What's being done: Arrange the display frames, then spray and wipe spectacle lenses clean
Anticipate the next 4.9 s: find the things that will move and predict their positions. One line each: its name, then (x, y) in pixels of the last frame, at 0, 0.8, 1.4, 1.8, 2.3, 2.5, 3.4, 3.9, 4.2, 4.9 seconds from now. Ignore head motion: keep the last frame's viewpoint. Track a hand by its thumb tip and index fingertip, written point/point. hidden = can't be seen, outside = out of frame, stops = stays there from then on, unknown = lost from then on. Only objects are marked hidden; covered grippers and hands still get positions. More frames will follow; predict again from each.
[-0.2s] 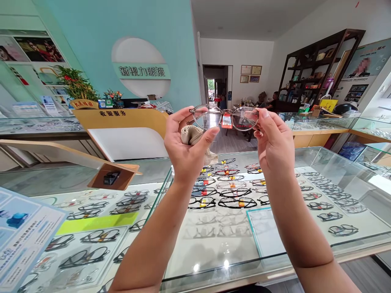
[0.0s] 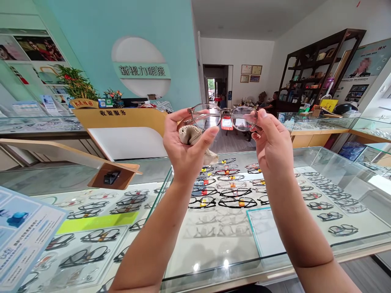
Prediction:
clear pinkish-framed glasses: (225, 117) (223, 117) (214, 128) (214, 131) (246, 149) (258, 160) (260, 167) stops
beige cleaning cloth: (193, 137) (195, 138) (202, 160) (206, 159) (202, 147) (212, 152) (218, 155) stops
left hand: (217, 129)/(191, 111) (206, 117)/(200, 117) (212, 124)/(219, 139) (217, 127)/(224, 143) (199, 111)/(208, 128) (217, 118)/(219, 133) (226, 125)/(225, 137) (227, 126)/(225, 138) stops
right hand: (260, 115)/(246, 113) (259, 114)/(242, 117) (220, 144)/(215, 141) (222, 141)/(217, 142) (252, 152)/(256, 153) (258, 164)/(261, 166) (264, 175)/(262, 175) (266, 175)/(262, 177) (266, 175)/(262, 178) (265, 170)/(260, 173)

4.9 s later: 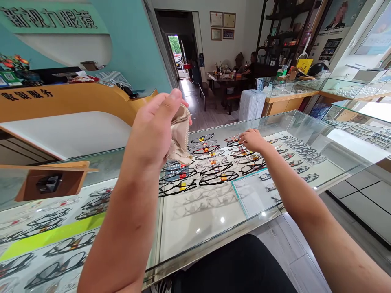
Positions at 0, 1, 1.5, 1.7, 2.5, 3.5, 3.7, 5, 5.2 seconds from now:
beige cleaning cloth: (180, 135) (202, 130) (190, 140) (185, 144) (169, 159) (197, 170) (190, 169) (154, 163) (166, 168)
black-framed glasses: (236, 144) (218, 124) (209, 115) (205, 136) (200, 151) (203, 147) (204, 143) (215, 134) (214, 135)
small white spray bottle: hidden (140, 164) (140, 164) (140, 164) (140, 164) (140, 164) (140, 164) (135, 149) (158, 148)
left hand: (180, 89)/(186, 110) (214, 129)/(206, 139) (213, 128)/(212, 129) (199, 141)/(203, 140) (178, 152)/(178, 152) (204, 168)/(208, 163) (201, 166)/(206, 165) (149, 142)/(146, 145) (166, 145)/(168, 145)
right hand: (244, 141)/(240, 145) (229, 133)/(221, 129) (219, 136)/(213, 128) (211, 130)/(208, 136) unknown

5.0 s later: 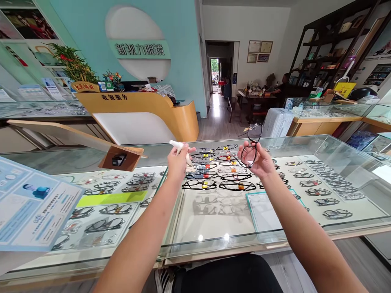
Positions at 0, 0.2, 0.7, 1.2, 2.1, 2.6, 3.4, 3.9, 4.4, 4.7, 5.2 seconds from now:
beige cleaning cloth: (189, 160) (198, 165) (201, 165) (202, 168) hidden hidden hidden hidden (204, 168) (219, 168) (227, 170)
black-framed glasses: (252, 144) (251, 145) (247, 147) (247, 146) (223, 164) (229, 157) (237, 151) (238, 150) (238, 149) (237, 150) (232, 153)
small white spray bottle: (180, 146) (196, 148) (198, 149) (196, 153) (203, 160) (217, 169) (184, 152) (182, 155) stops
left hand: (190, 143)/(186, 144) (203, 147)/(202, 147) (205, 146)/(206, 148) (204, 149)/(201, 152) (211, 155)/(206, 168) (224, 165)/(212, 174) (188, 153)/(185, 155) (180, 149)/(172, 151) (205, 161)/(203, 157) (221, 157)/(216, 158) (226, 161)/(220, 162)
right hand: (252, 141)/(253, 146) (250, 142)/(252, 147) (248, 145)/(248, 147) (248, 146)/(248, 147) (223, 167)/(227, 168) (230, 157)/(234, 161) (240, 149)/(240, 154) (240, 148)/(239, 152) (241, 148)/(241, 153) (240, 149)/(239, 154) (233, 154)/(234, 158)

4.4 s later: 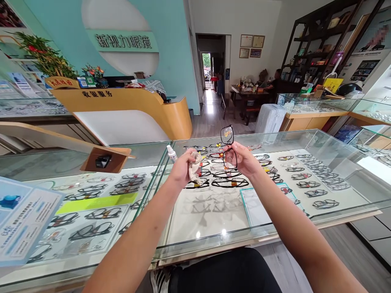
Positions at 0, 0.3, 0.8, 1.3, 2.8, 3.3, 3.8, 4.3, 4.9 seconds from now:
beige cleaning cloth: (195, 167) (210, 166) (218, 168) (218, 174) (214, 171) (218, 172) (218, 170) (211, 167) (202, 161)
black-framed glasses: (229, 146) (227, 147) (222, 150) (221, 151) (220, 153) (221, 152) (221, 151) (219, 153) (217, 160)
left hand: (196, 159)/(194, 155) (211, 155)/(207, 156) (216, 158)/(211, 160) (225, 165)/(222, 163) (225, 162)/(220, 161) (225, 164)/(225, 166) (227, 165)/(222, 169) (219, 159)/(218, 156) (196, 145)/(206, 152)
right hand: (231, 144)/(232, 150) (230, 145)/(230, 151) (223, 151)/(225, 155) (222, 151)/(223, 155) (220, 154)/(222, 159) (223, 151)/(224, 157) (223, 151)/(226, 157) (218, 155)/(220, 158) (217, 158)/(220, 164)

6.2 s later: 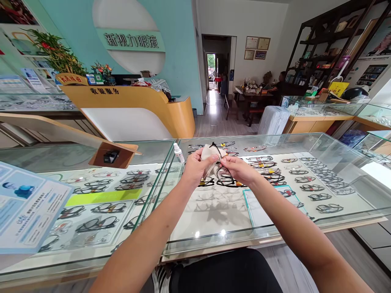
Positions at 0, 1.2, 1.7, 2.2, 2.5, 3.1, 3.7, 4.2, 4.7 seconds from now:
black-framed glasses: (221, 160) (220, 161) (217, 167) (220, 164) (222, 162) (216, 167) (226, 152) (219, 159) (230, 149)
left hand: (222, 157)/(215, 153) (223, 160)/(216, 153) (218, 151)/(212, 157) (211, 149)/(212, 154) (220, 158)/(217, 152) (208, 146)/(206, 157) (196, 142)/(205, 141) (197, 144)/(213, 139) (207, 145)/(211, 147)
right hand: (221, 161)/(222, 166) (221, 161)/(221, 164) (218, 166)/(215, 169) unknown

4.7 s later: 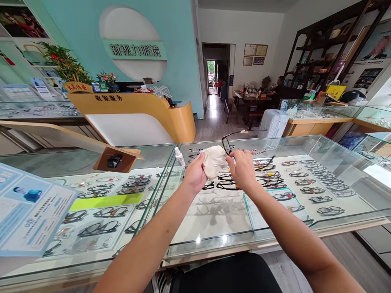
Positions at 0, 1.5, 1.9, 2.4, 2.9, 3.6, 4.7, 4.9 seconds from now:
beige cleaning cloth: (214, 161) (166, 125) (164, 124) (166, 122) (169, 121) (164, 122) (170, 121) (169, 122)
black-framed glasses: (230, 153) (211, 100) (209, 100) (217, 96) (219, 97) (212, 99) (217, 99) (216, 99)
left hand: (207, 149)/(211, 151) (202, 117)/(164, 82) (199, 114)/(165, 81) (198, 114)/(175, 90) (200, 111)/(182, 95) (198, 111)/(174, 90) (201, 111)/(181, 98) (201, 112)/(178, 95)
right hand: (228, 157)/(228, 160) (238, 122)/(254, 88) (239, 119)/(254, 85) (245, 113)/(258, 82) (246, 111)/(258, 80) (241, 114)/(245, 93) (245, 111)/(251, 87) (245, 114)/(248, 91)

